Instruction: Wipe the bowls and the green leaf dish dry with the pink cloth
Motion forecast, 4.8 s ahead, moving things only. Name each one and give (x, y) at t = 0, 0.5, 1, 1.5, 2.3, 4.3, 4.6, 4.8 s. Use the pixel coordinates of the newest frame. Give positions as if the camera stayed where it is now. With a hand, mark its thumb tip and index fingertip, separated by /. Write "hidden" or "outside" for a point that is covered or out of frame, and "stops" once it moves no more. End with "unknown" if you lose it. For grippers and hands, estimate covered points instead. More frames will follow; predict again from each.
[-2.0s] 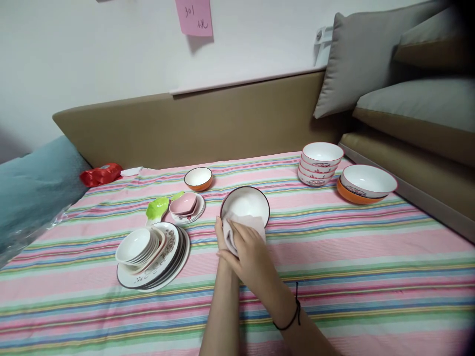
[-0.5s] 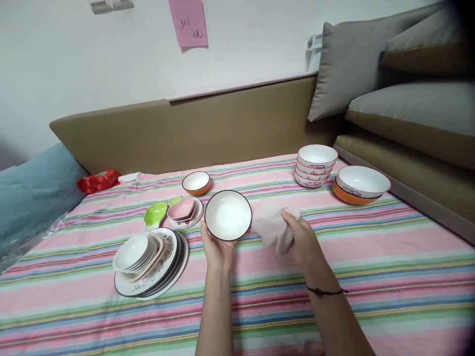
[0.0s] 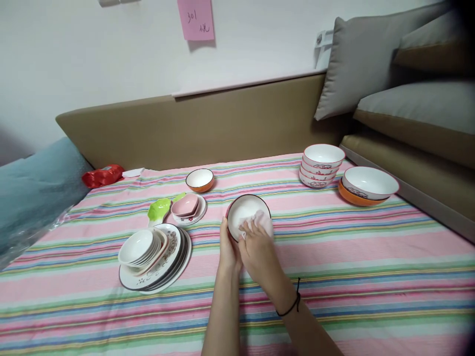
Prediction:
red bowl with white interior: (247, 216) (237, 211) (243, 223) (259, 219) (254, 207) hidden (225, 227) (235, 234)
pale pink cloth: (258, 223) (263, 238) (267, 212) (262, 222) (263, 224) (235, 247) (254, 231) (271, 229)
right hand: (241, 235)/(235, 225) (281, 209)/(267, 213) (256, 221)/(246, 201) (245, 233)/(240, 212) (262, 236)/(247, 228) (242, 260)/(232, 274) (267, 245)/(267, 261) (295, 232)/(293, 256)

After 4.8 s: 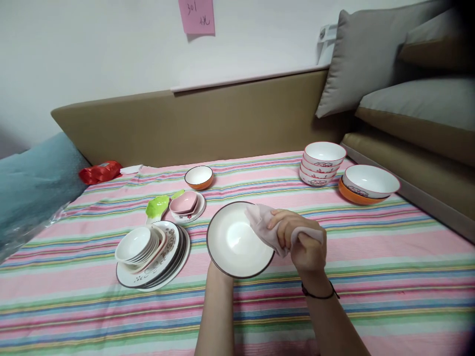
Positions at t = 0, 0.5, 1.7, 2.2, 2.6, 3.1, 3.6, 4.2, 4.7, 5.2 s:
red bowl with white interior: (233, 232) (261, 251) hidden (214, 227) (217, 225) (247, 227) (268, 228) (277, 227) (257, 209) (282, 213)
pale pink cloth: (272, 227) (270, 212) (262, 237) (281, 239) (274, 248) (283, 265) stops
right hand: (296, 230)/(294, 254) (278, 214)/(259, 216) (281, 239)/(285, 264) (288, 215)/(283, 220) (274, 226)/(274, 229) (259, 231)/(263, 203) (279, 215)/(269, 210) (293, 207)/(259, 214) (253, 230)/(248, 225) (278, 227)/(275, 223)

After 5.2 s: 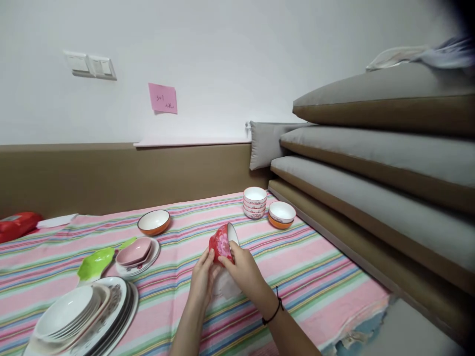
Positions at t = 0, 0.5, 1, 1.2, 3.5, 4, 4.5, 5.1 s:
red bowl with white interior: (223, 243) (278, 211) (284, 207) (285, 207) (279, 212) stops
orange bowl with white interior: (154, 222) (154, 222) (154, 222) (154, 222) (154, 222) (154, 222) (154, 222) (161, 233)
left hand: (215, 250)/(216, 243) (215, 254)/(218, 255) (204, 254)/(200, 267) (197, 254)/(196, 260) (183, 267)/(183, 267) (181, 274)/(181, 277) (175, 274)/(179, 280) (170, 279)/(177, 280)
right hand: (224, 257)/(223, 254) (283, 223)/(280, 223) unknown

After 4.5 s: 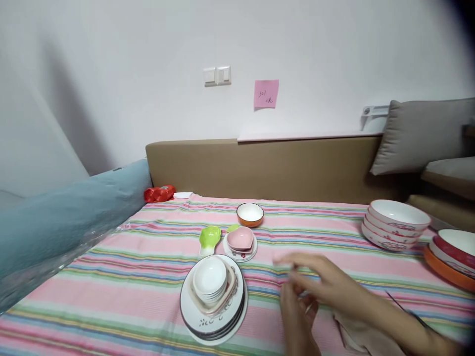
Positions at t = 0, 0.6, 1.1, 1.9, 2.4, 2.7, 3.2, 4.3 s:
pale pink cloth: (364, 334) (364, 334) (364, 334) (360, 305) (357, 286) (372, 309) (364, 298) (372, 293)
orange bowl with white interior: (250, 215) (257, 219) (347, 275) (299, 272) (314, 280) (333, 297) (333, 271) (337, 278)
left hand: (291, 273)/(296, 282) (283, 275)/(288, 279) (294, 267)/(310, 262) (278, 262)/(283, 252) (285, 260)/(289, 253) (303, 262)/(314, 265) (318, 266)/(301, 250) (330, 279)/(306, 252)
right hand: (292, 277)/(279, 263) (265, 226)/(263, 228) (337, 266)/(333, 267) unknown

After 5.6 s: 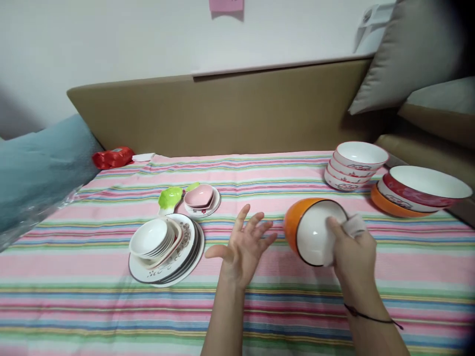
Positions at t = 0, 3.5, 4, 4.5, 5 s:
pale pink cloth: (352, 228) (326, 235) (320, 227) (319, 225) (311, 227)
orange bowl with white interior: (315, 231) (299, 237) (291, 234) (288, 232) (283, 232)
left hand: (210, 244)/(250, 205) (208, 253)/(233, 253) (224, 264)/(250, 257) (220, 240)/(237, 266) (255, 220)/(255, 213)
right hand: (327, 216)/(330, 216) (310, 222)/(313, 213) (308, 219)/(309, 210) (304, 219)/(306, 210) (293, 221)/(293, 221)

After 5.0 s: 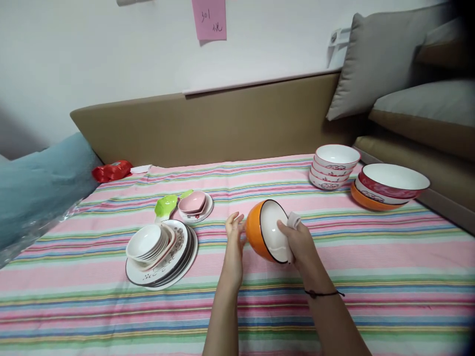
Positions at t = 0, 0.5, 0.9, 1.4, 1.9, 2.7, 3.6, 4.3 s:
pale pink cloth: (293, 224) (284, 230) (278, 229) (289, 227) (277, 228) hidden (302, 223) (289, 250)
orange bowl with white interior: (269, 231) (257, 237) (264, 252) (269, 240) (267, 257) (265, 233) (273, 239) (263, 230)
left hand: (237, 220)/(240, 215) (248, 225)/(247, 215) (240, 227)/(255, 226) (247, 223)/(254, 216) (253, 239)/(254, 221) (250, 228)/(247, 213) (250, 228)/(245, 212) (271, 254)/(263, 250)
right hand: (276, 220)/(278, 221) (269, 218)/(264, 214) (266, 225)/(266, 227) (277, 221)/(278, 224) (266, 235)/(262, 224) unknown

